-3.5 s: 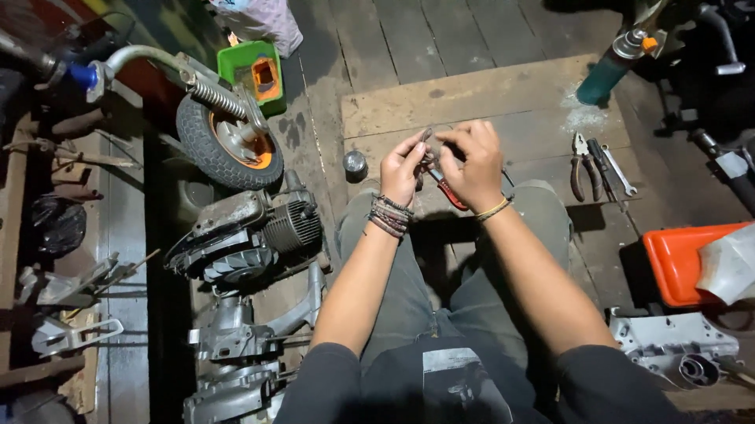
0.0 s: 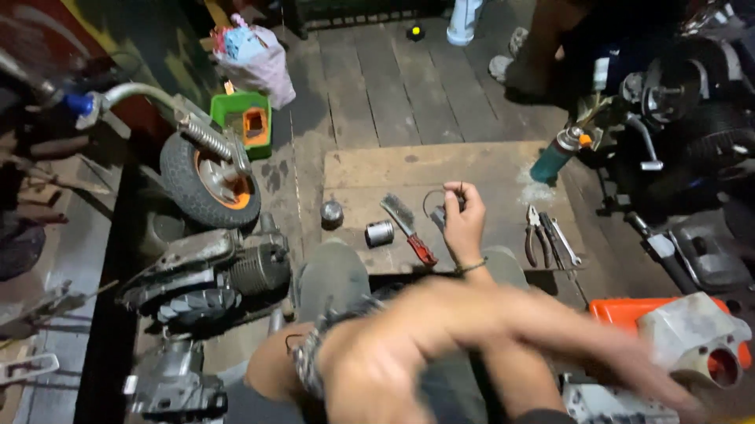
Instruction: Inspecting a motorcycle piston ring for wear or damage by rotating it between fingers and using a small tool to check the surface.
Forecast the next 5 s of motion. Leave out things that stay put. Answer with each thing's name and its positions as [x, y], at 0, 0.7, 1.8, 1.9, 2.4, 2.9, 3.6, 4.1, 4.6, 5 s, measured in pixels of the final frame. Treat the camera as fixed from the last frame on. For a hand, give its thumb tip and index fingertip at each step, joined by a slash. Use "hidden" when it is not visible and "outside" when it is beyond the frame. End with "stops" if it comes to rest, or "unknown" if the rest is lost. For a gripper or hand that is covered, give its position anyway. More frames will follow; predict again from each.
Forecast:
thin metal piston ring: [438, 204] [410, 197] [399, 195] [400, 193] [399, 196] [398, 199] [400, 196] [401, 198] [401, 195] [398, 191]
left hand: [402, 384]/[582, 313] [399, 193]/[406, 196] [391, 189]/[398, 183] [390, 189]/[396, 185] [388, 191]/[394, 188] [391, 193]/[397, 192] [390, 194]/[398, 190] [393, 193]/[400, 188] [393, 193]/[399, 187] [392, 195]/[399, 182]
right hand: [451, 196]/[446, 190] [417, 183]/[413, 176] [413, 201]/[409, 186] [411, 200]/[408, 186] [408, 200]/[406, 186] stops

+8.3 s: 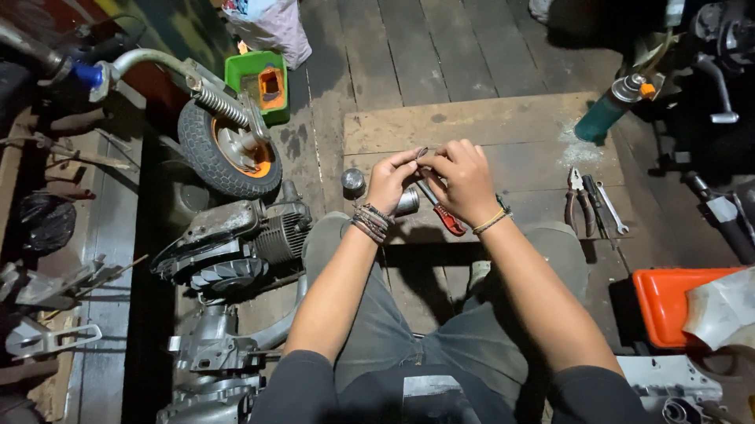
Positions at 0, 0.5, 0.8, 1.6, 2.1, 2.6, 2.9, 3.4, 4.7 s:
left hand: [414, 161]/[418, 148] [415, 162]/[417, 146] [417, 163]/[418, 147] [412, 160]/[415, 147] [412, 160]/[415, 147] [417, 161]/[418, 146] [411, 158]/[413, 140] [433, 174]/[443, 163] [421, 158]/[421, 158]
right hand: [427, 171]/[424, 164] [431, 165]/[427, 157] [429, 168]/[424, 160] [429, 174]/[425, 170] [433, 169]/[429, 164] [430, 170]/[427, 164] [447, 150]/[448, 136] [446, 152]/[447, 157] [451, 155]/[450, 141]

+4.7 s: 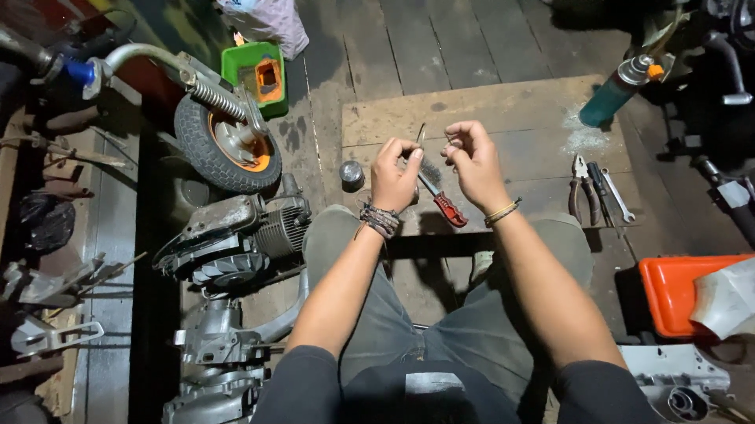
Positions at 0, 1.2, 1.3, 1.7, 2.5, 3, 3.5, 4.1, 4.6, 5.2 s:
small thin scraping tool: [448, 145] [430, 153] stops
right hand: [449, 146]/[448, 130] [439, 162]/[432, 153] stops

